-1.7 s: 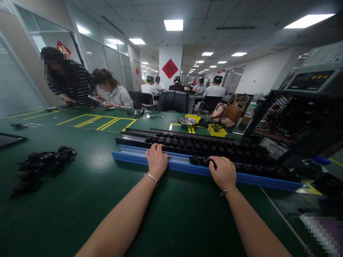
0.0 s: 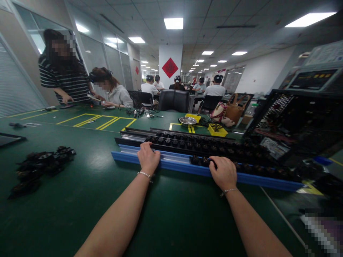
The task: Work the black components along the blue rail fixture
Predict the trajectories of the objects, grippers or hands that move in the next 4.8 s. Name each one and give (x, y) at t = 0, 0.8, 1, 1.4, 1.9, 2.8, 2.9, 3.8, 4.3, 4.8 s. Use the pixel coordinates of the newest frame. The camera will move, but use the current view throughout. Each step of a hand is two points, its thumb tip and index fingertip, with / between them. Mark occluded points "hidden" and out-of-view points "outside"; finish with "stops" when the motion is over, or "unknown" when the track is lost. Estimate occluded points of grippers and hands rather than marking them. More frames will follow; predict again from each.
black plastic component: (153, 151) (152, 150) (152, 150) (150, 149) (146, 148) (144, 147) (142, 147) (140, 146) (138, 148) (135, 148)
left hand: (154, 151)/(151, 144) (153, 151)/(151, 143) (153, 151)/(151, 143) (151, 151)/(149, 143) (147, 150)/(144, 142) (146, 149)/(142, 142) (145, 149)/(141, 142) (143, 148)/(138, 142) (142, 150)/(137, 150) (139, 150)/(136, 149)

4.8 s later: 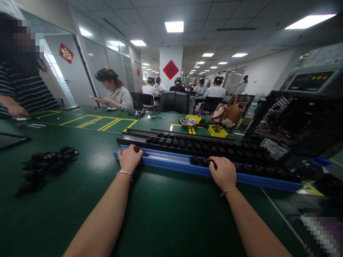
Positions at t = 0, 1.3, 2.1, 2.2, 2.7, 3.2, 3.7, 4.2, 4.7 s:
black plastic component: (137, 148) (130, 149) (128, 149) (128, 149) (125, 148) (123, 148) (121, 148) stops
left hand: (140, 150)/(137, 150) (134, 149)/(130, 149) (133, 148)/(129, 149) (132, 148)/(128, 148) (129, 148)/(124, 147) (128, 148)/(123, 146) (126, 147)/(121, 146) stops

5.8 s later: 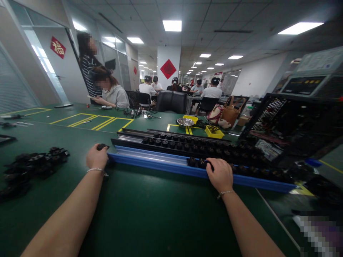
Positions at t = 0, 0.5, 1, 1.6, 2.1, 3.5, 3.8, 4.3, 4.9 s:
black plastic component: (101, 147) (62, 154) (70, 155) stops
black plastic component: (191, 162) (191, 162) (191, 162) (191, 162) (192, 160) (183, 158) stops
left hand: (107, 147)/(101, 145) (66, 153)/(60, 155) (76, 152)/(63, 149) (188, 162)/(187, 150) (196, 164)/(193, 157) (187, 161)/(185, 156) (186, 161)/(184, 155) (184, 160)/(183, 155) (183, 160)/(182, 155)

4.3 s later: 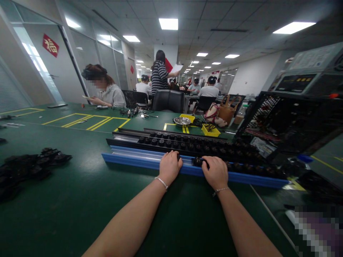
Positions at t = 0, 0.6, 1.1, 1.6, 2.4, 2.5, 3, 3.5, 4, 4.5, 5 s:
black plastic component: (177, 156) (177, 156) (176, 156) (174, 155) (172, 157) (172, 157) (170, 156) (170, 156) (168, 156) stops
left hand: (180, 159)/(179, 153) (179, 159)/(178, 153) (178, 158)/(177, 151) (176, 158)/(175, 151) (176, 158)/(171, 151) (176, 158)/(171, 151) (174, 157)/(170, 151) (173, 157)/(169, 151) (172, 157)/(167, 150) stops

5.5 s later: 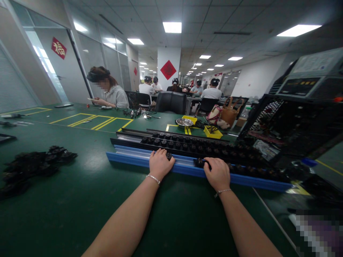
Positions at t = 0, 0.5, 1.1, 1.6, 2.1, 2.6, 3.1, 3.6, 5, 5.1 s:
black plastic component: (168, 156) (167, 156) (164, 155) (161, 154) (160, 154) (159, 154) (157, 154) (156, 153) (151, 152) (151, 152)
left hand: (171, 156)/(168, 151) (170, 156)/(167, 151) (167, 156)/(163, 150) (165, 155)/(162, 151) (163, 155)/(160, 151) (162, 155)/(159, 150) (161, 154)/(157, 150) (159, 154)/(156, 150) (154, 153)/(152, 149) (154, 153)/(151, 149)

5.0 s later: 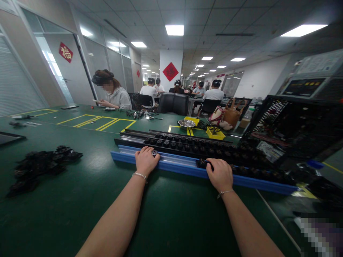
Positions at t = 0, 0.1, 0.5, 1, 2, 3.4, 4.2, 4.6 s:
black plastic component: (154, 153) (153, 153) (151, 153) (150, 152) (148, 152) (144, 151) (140, 151) (139, 151)
left hand: (157, 153)/(155, 150) (156, 153)/(154, 150) (154, 153)/(152, 150) (152, 153)/(151, 149) (151, 152)/(150, 149) (147, 152)/(144, 148) (143, 152)/(139, 152) (141, 151)/(137, 151)

